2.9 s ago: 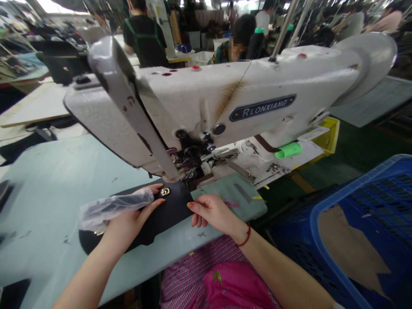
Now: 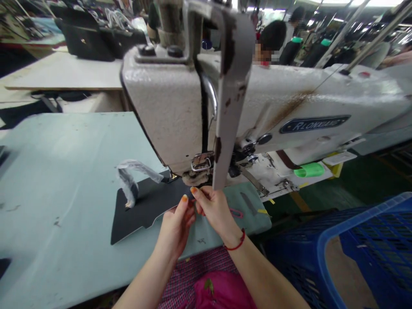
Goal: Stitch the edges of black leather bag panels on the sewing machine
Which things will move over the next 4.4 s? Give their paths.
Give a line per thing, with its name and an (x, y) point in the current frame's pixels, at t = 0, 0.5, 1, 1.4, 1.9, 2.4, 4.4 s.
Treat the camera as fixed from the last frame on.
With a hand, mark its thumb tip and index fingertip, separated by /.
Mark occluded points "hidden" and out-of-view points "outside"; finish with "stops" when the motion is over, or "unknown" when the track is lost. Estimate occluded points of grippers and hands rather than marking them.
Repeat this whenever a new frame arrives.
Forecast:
black leather bag panel with plastic-wrapped handle: (153, 202) (156, 200) (151, 201) (149, 200) (146, 197) (145, 198) (166, 246)
left hand: (189, 199)/(192, 205) (188, 194)/(185, 210) (191, 195)/(185, 208) (192, 194)/(184, 211) (191, 188)/(181, 204) (190, 185)/(181, 200) (190, 185)/(193, 169)
right hand: (192, 188)/(200, 207) (196, 191)/(197, 203) (197, 194)/(196, 203) (204, 218)/(201, 223) (201, 222)/(198, 229) (201, 224)/(196, 230) (185, 196)/(193, 213)

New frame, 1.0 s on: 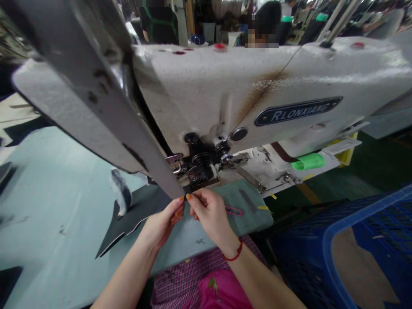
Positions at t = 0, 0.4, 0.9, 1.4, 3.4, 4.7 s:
black leather bag panel with plastic-wrapped handle: (142, 206) (140, 205) (137, 202) (135, 203) (158, 250) (186, 254)
left hand: (183, 197)/(179, 210) (184, 196)/(177, 213) (183, 190)/(175, 206) (182, 187)/(174, 202) (180, 187)/(183, 170) (185, 229)/(183, 220)
right hand: (189, 195)/(189, 205) (200, 218)/(198, 223) (199, 223)/(196, 229) (199, 224)/(195, 231) (178, 198)/(187, 214) (193, 248)/(194, 257)

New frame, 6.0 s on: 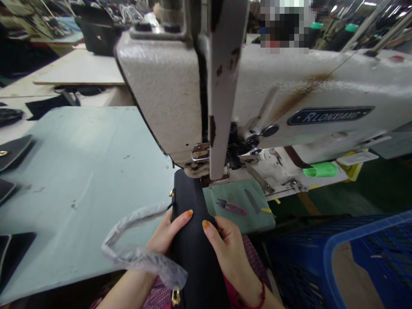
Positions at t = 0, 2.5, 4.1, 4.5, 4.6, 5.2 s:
black leather bag panel with plastic-wrapped handle: (193, 236) (173, 196) hidden hidden hidden (180, 194)
right hand: (205, 221)/(210, 239) (197, 176)/(195, 198) (190, 190)/(182, 205) (191, 193)/(183, 208) (191, 196)/(183, 210) (193, 193)/(205, 210)

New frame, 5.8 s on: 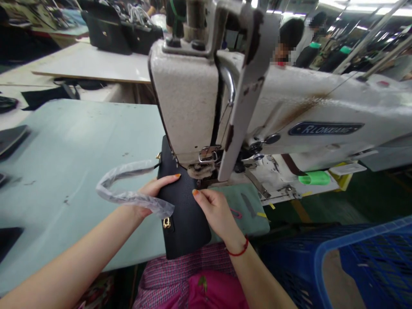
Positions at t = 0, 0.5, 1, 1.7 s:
right hand: (194, 192)/(205, 207) (194, 189)/(206, 204) (195, 189)/(201, 206) (207, 182)/(210, 188)

